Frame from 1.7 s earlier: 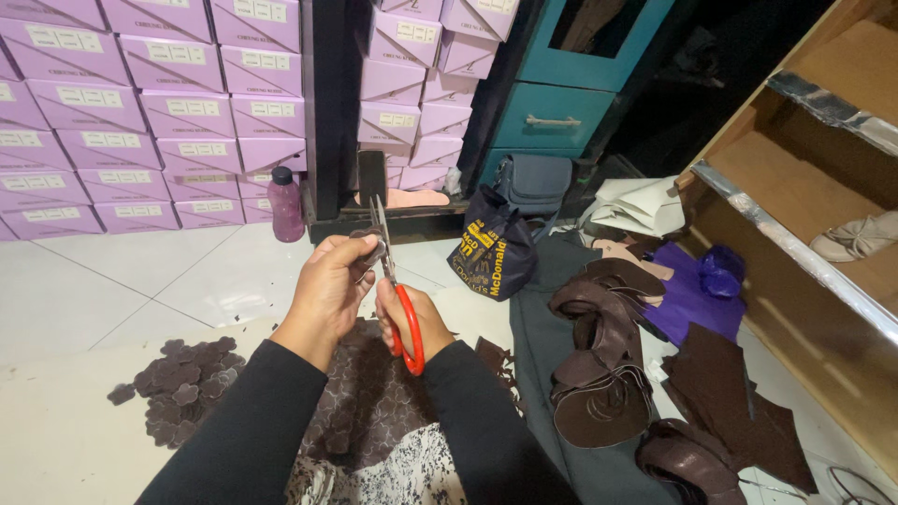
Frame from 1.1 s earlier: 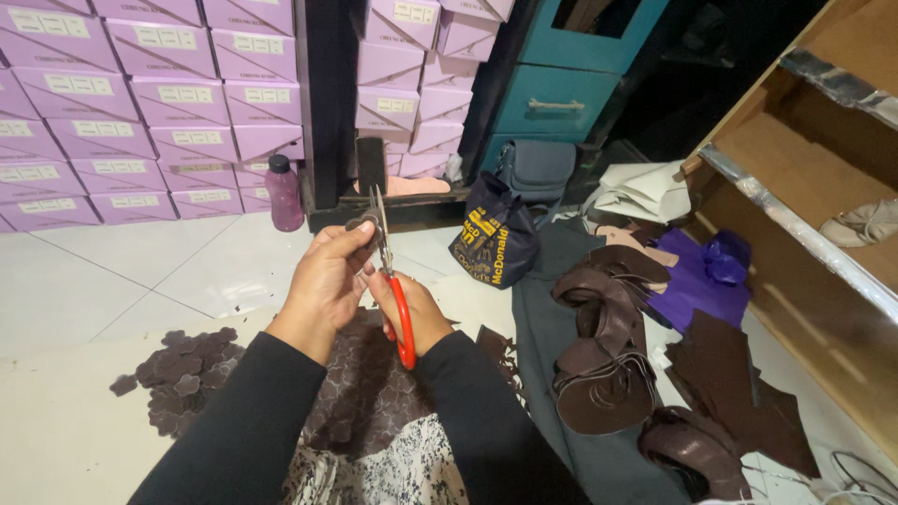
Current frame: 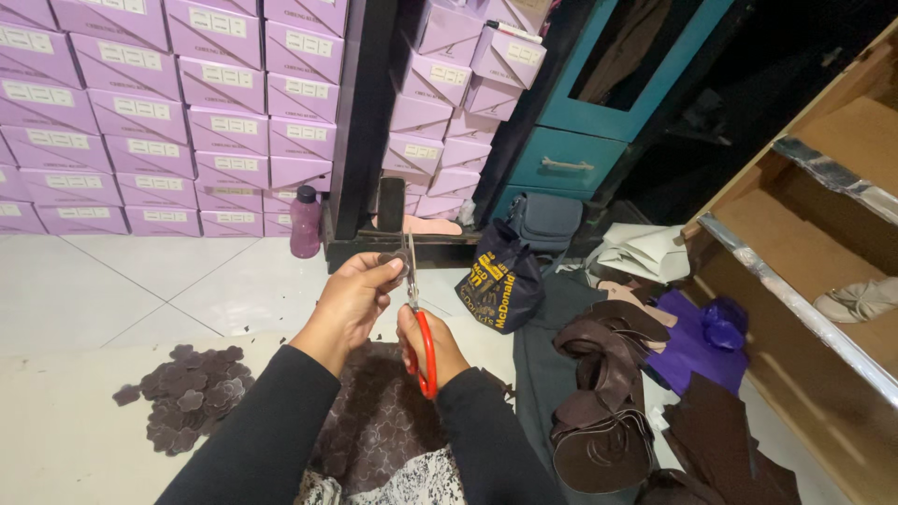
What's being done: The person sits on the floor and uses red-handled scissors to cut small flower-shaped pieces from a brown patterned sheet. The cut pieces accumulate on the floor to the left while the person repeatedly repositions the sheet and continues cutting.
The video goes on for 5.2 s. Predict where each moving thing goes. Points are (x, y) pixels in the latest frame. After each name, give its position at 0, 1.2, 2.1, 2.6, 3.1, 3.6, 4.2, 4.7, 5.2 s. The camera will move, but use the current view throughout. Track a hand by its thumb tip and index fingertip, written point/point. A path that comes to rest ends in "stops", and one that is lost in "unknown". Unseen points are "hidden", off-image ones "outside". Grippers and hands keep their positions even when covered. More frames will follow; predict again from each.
red-handled scissors: (415, 309) (417, 305) (411, 310) (412, 312) (435, 302) (431, 303) (427, 317) (438, 312) (465, 322)
small brown flower-shaped piece: (398, 262) (391, 264) (382, 262) (381, 261) (382, 266) (389, 266) (249, 301) hidden hidden
left hand: (396, 262)/(389, 262) (393, 263)/(387, 257) (386, 260)/(382, 258) (390, 262)/(380, 252) (385, 275)/(391, 248) (372, 266)/(387, 261) (242, 297)/(240, 296) (219, 333)/(196, 307) (346, 460)/(315, 443)
right hand: (406, 309)/(403, 336) (408, 306)/(405, 338) (401, 310)/(407, 345) (399, 312)/(409, 344) (417, 300)/(411, 329) (406, 309)/(413, 327) (405, 334)/(418, 349) (412, 325)/(422, 342) (439, 334)/(448, 359)

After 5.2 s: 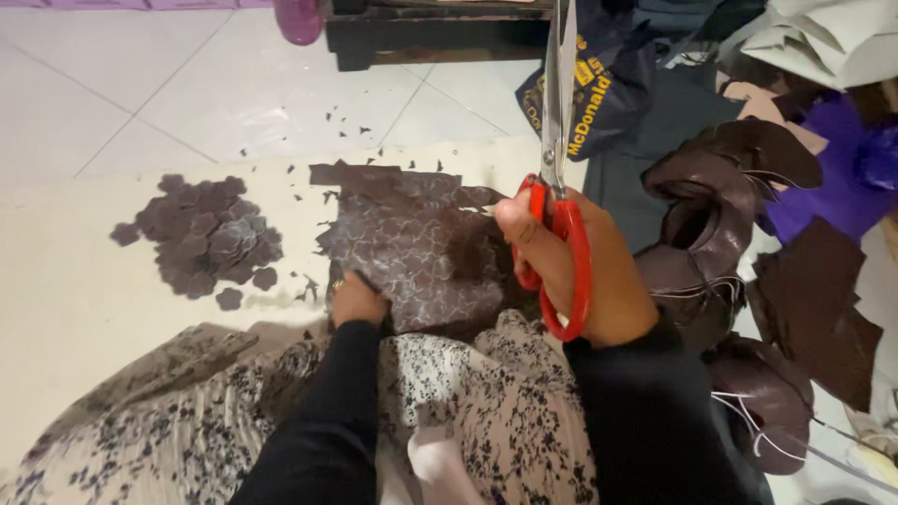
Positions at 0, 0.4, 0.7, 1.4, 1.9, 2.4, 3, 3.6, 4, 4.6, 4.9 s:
red-handled scissors: (554, 182) (575, 176) (569, 178) (550, 125) (537, 130) (597, 133) (581, 141) (468, 160) (468, 160) (474, 159) (476, 162)
brown flower-patterned strip: (368, 286) (371, 272) (384, 227) (453, 176) (450, 172) (471, 148) (435, 113) (329, 53) (329, 47) (334, 47) (332, 36)
left hand: (385, 294)/(350, 276) (360, 276)/(354, 277) (382, 241)/(374, 238) (471, 134)/(477, 130) (454, 145)/(431, 147) (452, 181)/(401, 202) (479, 145)/(489, 168) (419, 84)/(426, 98) (420, 87)/(430, 100) (425, 86)/(434, 91) (424, 77)/(431, 74)
right hand: (503, 205)/(516, 243) (530, 190)/(524, 235) (528, 199)/(517, 228) (487, 143)/(493, 154) (492, 148)/(496, 142) (544, 133)/(541, 131) (518, 137)/(521, 137) (441, 182)/(444, 199) (459, 163)/(446, 208) (463, 162)/(458, 215) (462, 163)/(464, 216)

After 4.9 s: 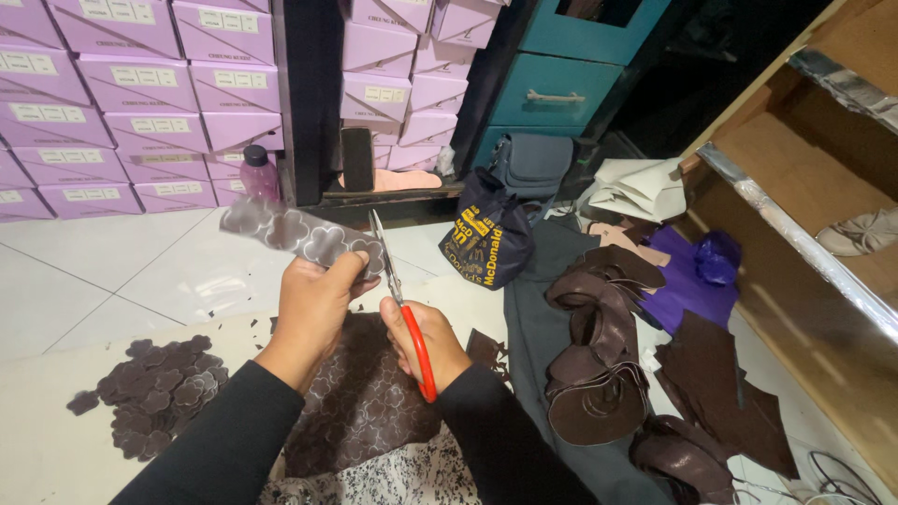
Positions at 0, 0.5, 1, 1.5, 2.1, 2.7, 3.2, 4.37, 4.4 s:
red-handled scissors: (400, 300) (395, 304) (400, 301) (410, 304) (412, 307) stops
brown flower-patterned strip: (303, 236) (308, 230) (307, 227) (324, 225) (328, 226) (371, 216) (373, 214) stops
left hand: (361, 252)/(365, 250) (364, 249)/(367, 247) (364, 245)/(366, 250) (373, 256)/(378, 257) (375, 259)/(381, 260) (378, 260)/(379, 246) (378, 261)/(374, 241) (384, 264)/(382, 258) (384, 263)/(383, 258)
right hand: (390, 301)/(397, 339) (385, 305)/(386, 339) (390, 303)/(396, 342) (404, 311)/(407, 341) (397, 313)/(420, 345) (410, 312)/(419, 343) (409, 311)/(423, 344) (411, 311)/(415, 341) (412, 310)/(415, 341)

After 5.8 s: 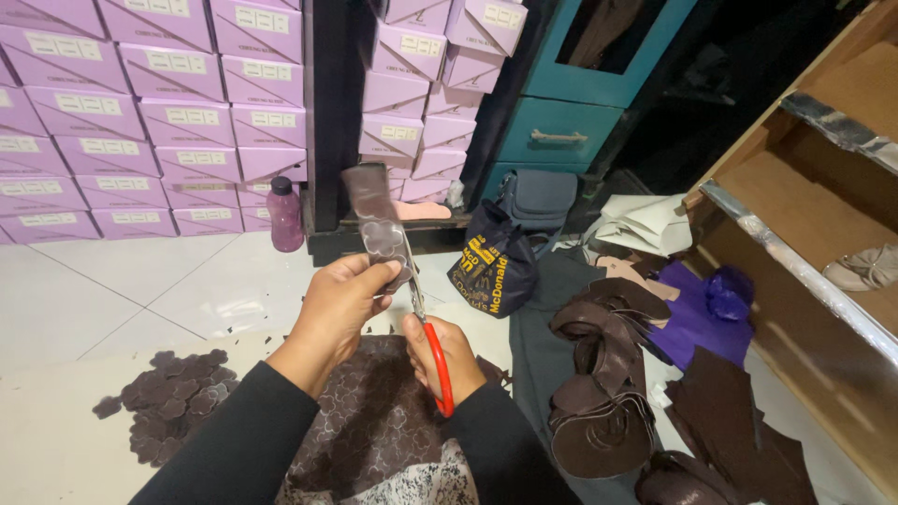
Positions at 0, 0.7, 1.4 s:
brown flower-patterned strip: (379, 227) (383, 233) (402, 249)
left hand: (392, 264)/(399, 266) (377, 275)/(382, 281) (387, 272)/(390, 281)

